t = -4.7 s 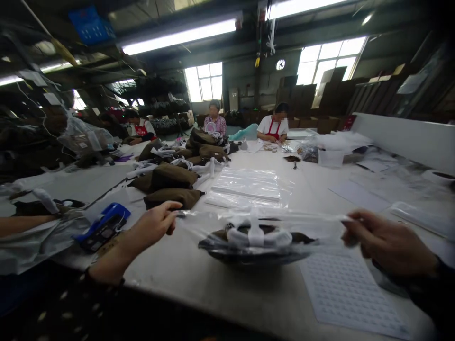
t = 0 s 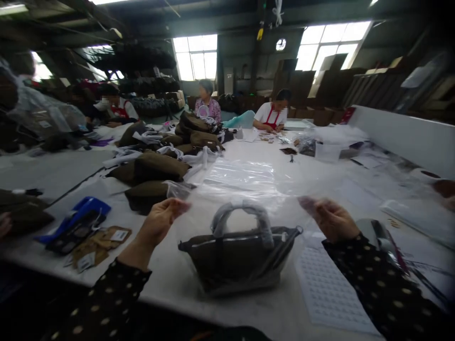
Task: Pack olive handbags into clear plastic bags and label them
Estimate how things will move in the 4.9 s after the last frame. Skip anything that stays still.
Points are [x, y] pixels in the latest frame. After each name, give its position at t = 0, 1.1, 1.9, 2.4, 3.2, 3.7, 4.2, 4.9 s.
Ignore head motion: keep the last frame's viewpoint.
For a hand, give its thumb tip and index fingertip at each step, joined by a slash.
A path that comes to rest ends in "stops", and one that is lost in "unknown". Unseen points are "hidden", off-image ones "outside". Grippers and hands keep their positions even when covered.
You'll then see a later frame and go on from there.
olive handbag with wrapped handles: [238, 258] [243, 223] [243, 223] [239, 221] [240, 218] [239, 218] [239, 216] [239, 213]
clear plastic bag: [240, 242] [243, 241] [245, 246] [241, 235] [240, 230] stops
left hand: [178, 200]/[183, 201] [204, 243]/[213, 239] [279, 278]/[275, 277] [299, 286]/[292, 284] [236, 208]/[231, 194] [243, 215]/[239, 198] [229, 208]/[225, 197] [318, 327]/[327, 328]
right hand: [315, 206]/[314, 208] [299, 303]/[291, 284] [261, 316]/[255, 317] [251, 246]/[252, 230] [241, 214]/[244, 201] [243, 217]/[243, 200] [244, 217]/[247, 207] [344, 335]/[338, 325]

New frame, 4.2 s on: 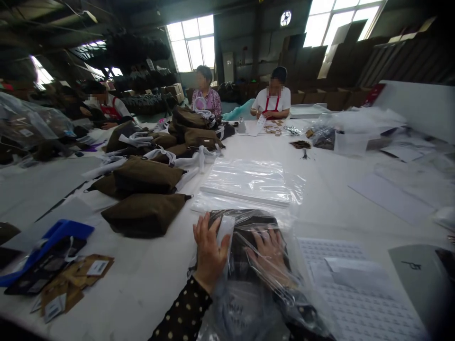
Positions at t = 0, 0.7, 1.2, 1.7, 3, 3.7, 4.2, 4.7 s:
clear plastic bag: [245, 270] [283, 252] stops
folded white label strip: [355, 277] [355, 277] [355, 277] [397, 284] outside outside outside outside
left hand: [228, 238]/[222, 223] outside [342, 264]/[331, 256] [420, 305]/[399, 290] outside outside outside [440, 329]/outside
right hand: [249, 246]/[253, 230] outside outside outside outside outside outside outside

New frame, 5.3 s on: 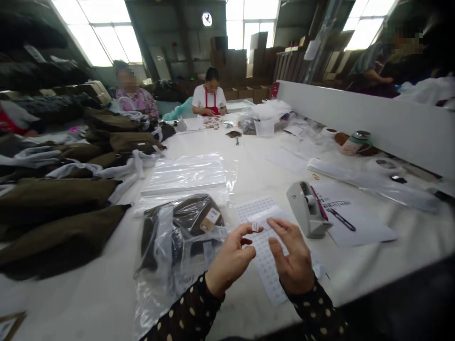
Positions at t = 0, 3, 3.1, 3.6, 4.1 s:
olive handbag with wrapped handles: [181, 232] [165, 262] [176, 256] [151, 285] [126, 337]
clear plastic bag: [179, 254] [164, 244] [176, 238] [150, 275] [124, 325]
left hand: [251, 252]/[264, 230] [31, 323]/[48, 247] [80, 274]/[66, 228] outside outside
right hand: [273, 237]/[268, 220] [220, 183]/[220, 192] [237, 200]/[236, 207] [252, 220]/[250, 222] [213, 280]/[199, 252]

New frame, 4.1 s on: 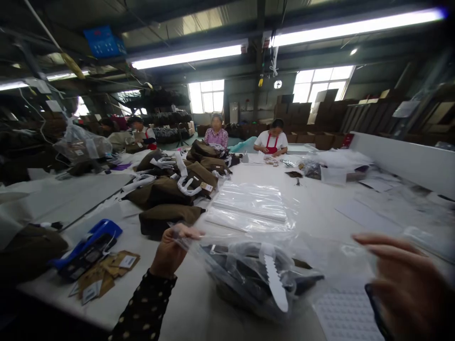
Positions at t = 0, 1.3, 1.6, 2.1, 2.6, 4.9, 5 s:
olive handbag with wrapped handles: [259, 279] [238, 264] [239, 263] [243, 212] [251, 248] stops
clear plastic bag: [262, 270] [245, 253] [244, 247] [246, 216] [252, 269] [256, 260] [256, 260]
left hand: [185, 233]/[189, 237] [178, 226]/[168, 219] [186, 219]/[187, 220] [191, 217]/[191, 223] [201, 303]/[202, 302] [245, 269]/[244, 253] [247, 268]/[243, 252]
right hand: [346, 259]/[338, 238] [401, 231]/[419, 190] [328, 208]/[327, 211] [339, 227]/[336, 233] outside/[271, 311] outside outside

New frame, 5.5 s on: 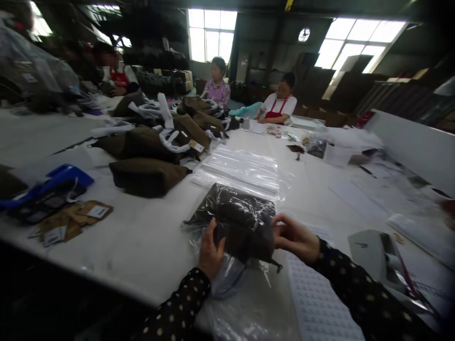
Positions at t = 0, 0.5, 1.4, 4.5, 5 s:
olive handbag with wrapped handles: [238, 223] [231, 222] [235, 234] hidden hidden
clear plastic bag: [238, 239] [227, 240] [224, 250] hidden hidden
olive handbag with wrapped handles: [188, 134] [188, 134] [188, 134] [236, 224] [226, 245]
left hand: [223, 237]/[215, 221] [219, 241]/[209, 223] [183, 280]/[187, 273] [238, 134]/[240, 139] outside
right hand: [274, 242]/[274, 229] [242, 209]/[244, 195] [259, 271]/[267, 260] [319, 260]/[315, 248] [256, 244]/[256, 224]

